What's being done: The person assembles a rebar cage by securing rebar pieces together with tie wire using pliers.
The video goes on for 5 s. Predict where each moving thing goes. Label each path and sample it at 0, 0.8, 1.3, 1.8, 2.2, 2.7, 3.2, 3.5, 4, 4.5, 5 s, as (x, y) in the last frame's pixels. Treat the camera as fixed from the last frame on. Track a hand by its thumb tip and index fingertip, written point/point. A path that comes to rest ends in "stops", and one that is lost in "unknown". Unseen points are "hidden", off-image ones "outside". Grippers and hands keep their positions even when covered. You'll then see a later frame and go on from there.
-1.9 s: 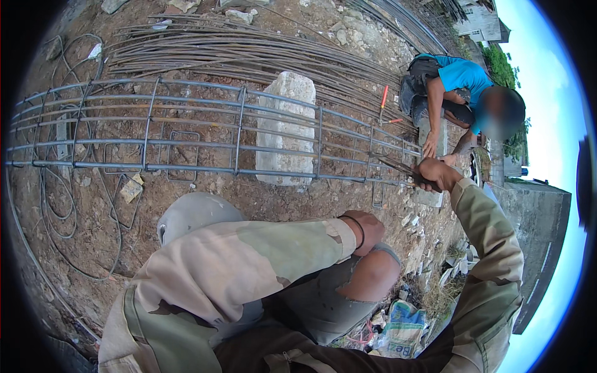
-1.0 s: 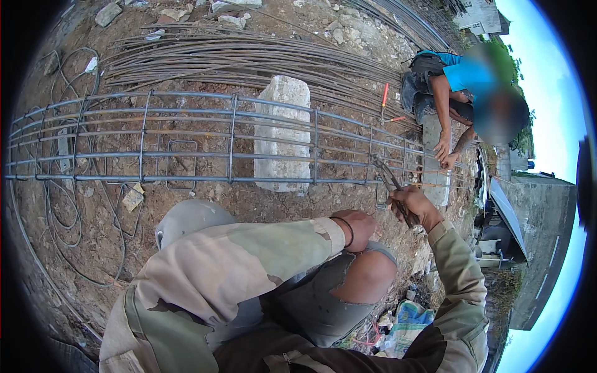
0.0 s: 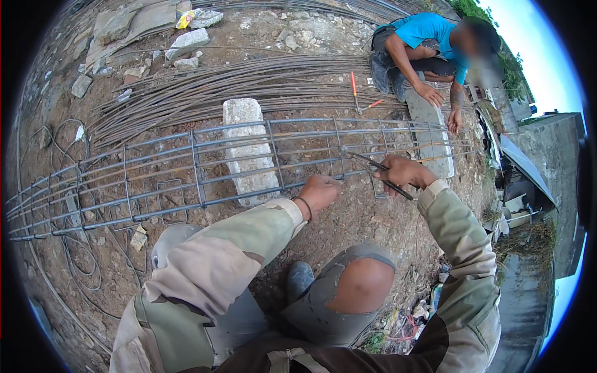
dark metal pliers: (378, 171) (335, 246) (328, 236) stops
short piece of tie wire: hidden hidden hidden (331, 189) (313, 145) (317, 162) (344, 173) (351, 181) (359, 190) (344, 193) (343, 195)
left hand: (340, 191)/(339, 190) (314, 271)/(315, 261) (312, 265)/(312, 252) (343, 191)/(343, 184) (316, 122)/(323, 130) (322, 150)/(324, 145) (346, 167)/(349, 162) (351, 184)/(349, 188) (358, 193)/(358, 195) (347, 200)/(341, 202) (349, 196)/(344, 199)
right hand: (377, 175)/(385, 181) (309, 229)/(312, 220) (266, 203)/(268, 197) (335, 190)/(333, 188) (316, 150)/(312, 145) (317, 166)/(315, 168) (347, 177)/(342, 179) (354, 182)/(350, 175) (364, 190)/(360, 186) (348, 192)/(343, 185) (345, 201)/(342, 193)

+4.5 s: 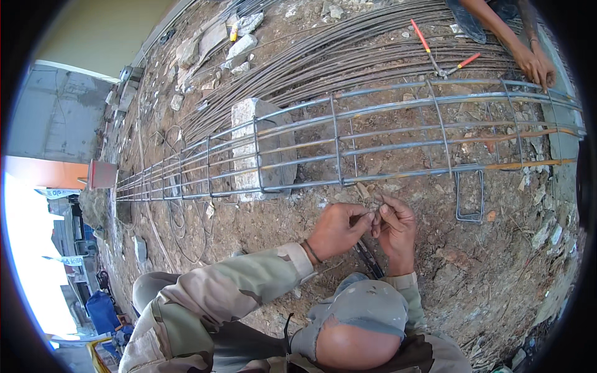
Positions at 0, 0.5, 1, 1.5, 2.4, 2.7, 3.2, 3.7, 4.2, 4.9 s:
short piece of tie wire: (375, 207) (369, 209) (348, 226) (350, 226) (427, 177) (436, 166) (438, 168) (442, 172) (444, 169) (438, 172)
left hand: (371, 219)/(369, 219) (371, 215)/(371, 216) (348, 216)/(359, 220) (348, 216)/(357, 219) (425, 180)/(419, 153) (440, 162)/(432, 162) (437, 151)/(430, 156) (444, 165)/(439, 161) (445, 161)/(436, 164) (432, 167)/(432, 161)
right hand: (382, 207)/(379, 195) (374, 218)/(371, 206) (356, 244)/(354, 228) (359, 229)/(356, 227) (436, 172)/(431, 171) (438, 168)/(435, 165) (446, 177)/(451, 178) (444, 183)/(450, 183) (449, 176)/(452, 178) (444, 180)/(447, 180)

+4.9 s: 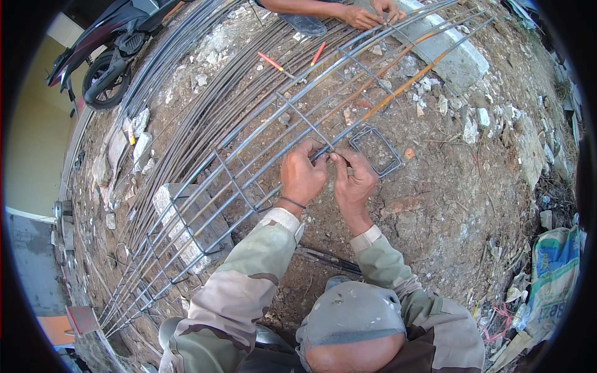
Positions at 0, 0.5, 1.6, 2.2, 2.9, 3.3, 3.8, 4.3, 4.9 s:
left hand: (324, 152)/(321, 148) (317, 139)/(315, 146) (323, 157)/(310, 130) (331, 145)/(325, 150) (327, 140)/(323, 153) (331, 152)/(323, 155) (328, 158)/(318, 151) (332, 156)/(324, 150) (334, 156)/(328, 151)
right hand: (338, 155)/(341, 153) (339, 161)/(341, 162) (338, 157)/(338, 153) (343, 153)/(344, 154) (334, 143)/(333, 144) (326, 136)/(324, 137) (337, 128)/(329, 133) (334, 136)/(342, 138) (346, 163)/(337, 136)

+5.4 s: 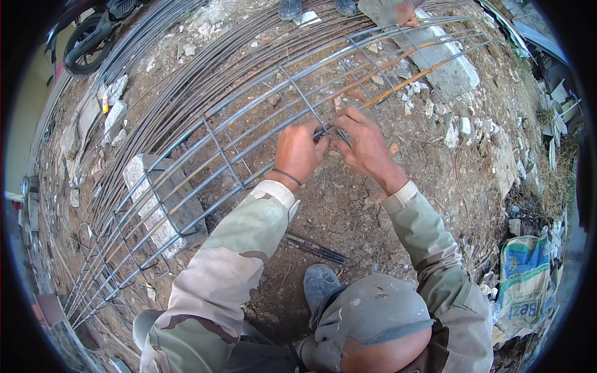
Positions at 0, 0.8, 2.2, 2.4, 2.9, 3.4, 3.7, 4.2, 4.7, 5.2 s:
long looped tie wire: hidden hidden hidden hidden hidden hidden (154, 328) (180, 278) (206, 266) (294, 234)
left hand: (327, 139)/(320, 132) (323, 141)/(314, 132) (88, 275)/(79, 253) (137, 357)/(134, 355) (160, 342)/(157, 339) (151, 346)/(150, 347) (150, 325)/(152, 326) (170, 278)/(175, 276) (189, 256)/(199, 253) (270, 257)/(278, 255)
right hand: (338, 143)/(335, 123) (329, 131)/(321, 121) (363, 114)/(350, 99) (355, 112)/(343, 101) (371, 119)/(368, 128) (298, 174)/(302, 177) (270, 264)/(264, 264) (204, 272)/(197, 263) (227, 260)/(215, 250) (303, 194)/(294, 189)

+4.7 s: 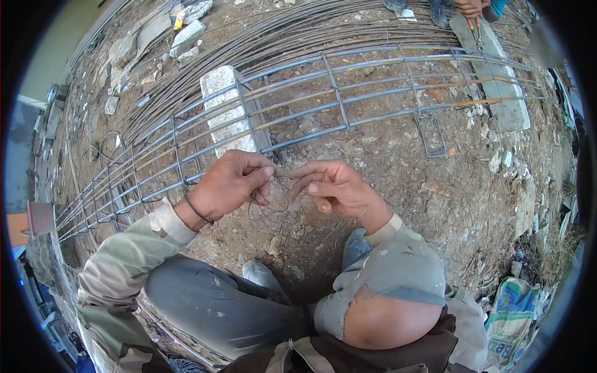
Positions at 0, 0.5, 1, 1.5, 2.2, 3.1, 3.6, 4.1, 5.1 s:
long looped tie wire: (282, 191) (370, 188) (378, 158) (396, 120) (393, 138) (405, 131) (407, 117) (406, 125) (409, 134)
left hand: (272, 174)/(278, 176) (337, 205)/(344, 206) (380, 155)/(383, 138) (396, 114)/(390, 111) (396, 111)/(394, 103) (400, 115)/(402, 108) (400, 110)/(401, 104) (414, 107)/(401, 107) (416, 118)/(400, 108)
right hand: (309, 190)/(294, 179) (392, 153)/(385, 147) (383, 160)/(375, 160) (402, 124)/(396, 123) (398, 143)/(392, 144) (411, 128)/(405, 127) (416, 128)/(420, 121) (417, 122)/(418, 119) (413, 121)/(414, 114)

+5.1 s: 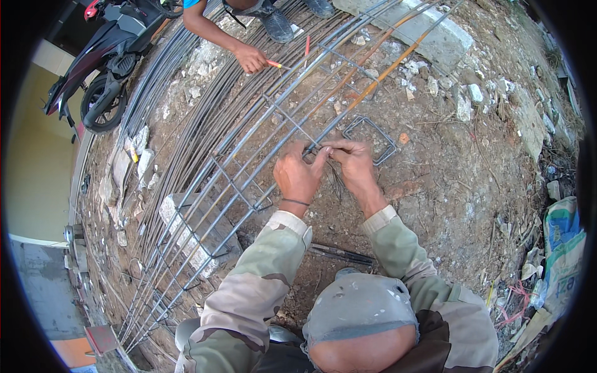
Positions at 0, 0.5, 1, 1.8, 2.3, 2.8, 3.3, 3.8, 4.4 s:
long looped tie wire: (331, 166) (326, 166) (328, 168) (328, 176) (336, 164) (342, 164) (350, 155) (346, 133) (338, 134)
left hand: (326, 148)/(307, 148) (321, 146)/(307, 150) (322, 149)/(310, 149) (321, 155)/(310, 149) (313, 143)/(315, 146) (320, 144)/(322, 144) (318, 139)/(315, 146) (318, 141)/(313, 144) (324, 138)/(317, 140)
right hand: (330, 150)/(326, 142) (328, 151)/(325, 143) (323, 141)/(320, 136) (323, 142)/(325, 143) (330, 154)/(325, 144) (328, 155)/(326, 147) (326, 152)/(329, 154) (326, 143)/(326, 151) (349, 261)/(353, 243)

